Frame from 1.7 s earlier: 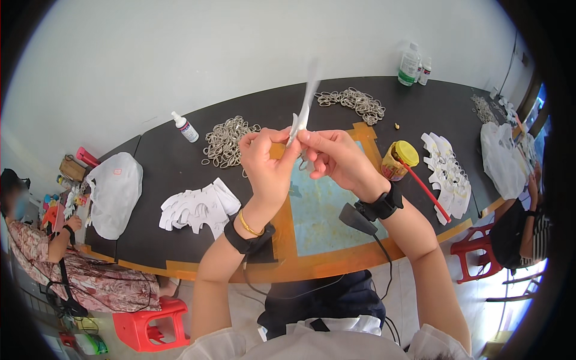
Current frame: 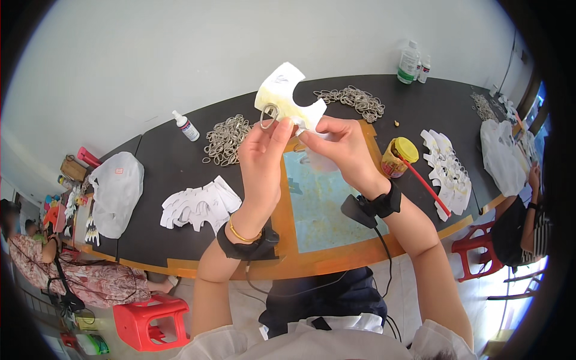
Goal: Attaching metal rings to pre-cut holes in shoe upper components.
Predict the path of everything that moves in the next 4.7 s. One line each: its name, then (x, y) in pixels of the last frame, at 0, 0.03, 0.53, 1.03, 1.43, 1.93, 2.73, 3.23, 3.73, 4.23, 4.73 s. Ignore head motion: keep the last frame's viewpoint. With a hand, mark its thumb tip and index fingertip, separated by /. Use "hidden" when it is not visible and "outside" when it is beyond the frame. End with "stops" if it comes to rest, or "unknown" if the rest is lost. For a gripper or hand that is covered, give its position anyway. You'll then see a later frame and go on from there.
white shoe upper with metal rings: (295, 112) (296, 112) (309, 134) (301, 129) (303, 122) (301, 120) (308, 135) (311, 141) (312, 137) (306, 127) (308, 130)
left hand: (283, 123)/(286, 124) (283, 123)/(286, 123) (289, 132)/(305, 134) (280, 125)/(294, 123) (286, 130)/(293, 125) (291, 134)/(295, 127) (284, 130)/(296, 126) (281, 129)/(299, 132) (278, 130)/(296, 130) (298, 134)/(305, 133) (291, 125)/(298, 132)
right hand: (304, 140)/(300, 136) (304, 139)/(302, 138) (317, 153)/(314, 145) (297, 151)/(311, 136) (289, 149)/(299, 132) (298, 137)/(298, 133) (309, 129)/(300, 134) (311, 125)/(297, 132) (316, 117)/(299, 126) (310, 132)/(304, 133) (323, 124)/(311, 136)

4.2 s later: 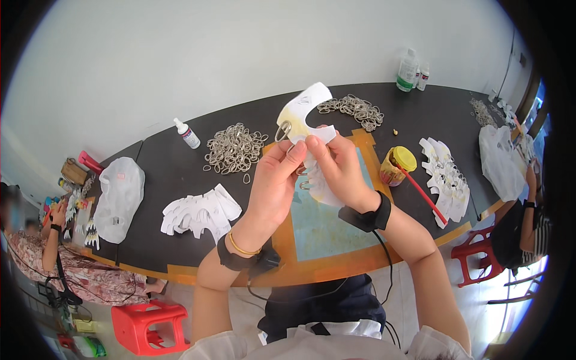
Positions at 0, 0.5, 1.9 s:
white shoe upper with metal rings: (306, 137) (308, 140) (331, 145)
left hand: (298, 144)/(305, 143) (291, 136)/(298, 142) (277, 132)/(289, 117)
right hand: (309, 142)/(304, 142) (322, 135)/(310, 146) (342, 105)/(332, 127)

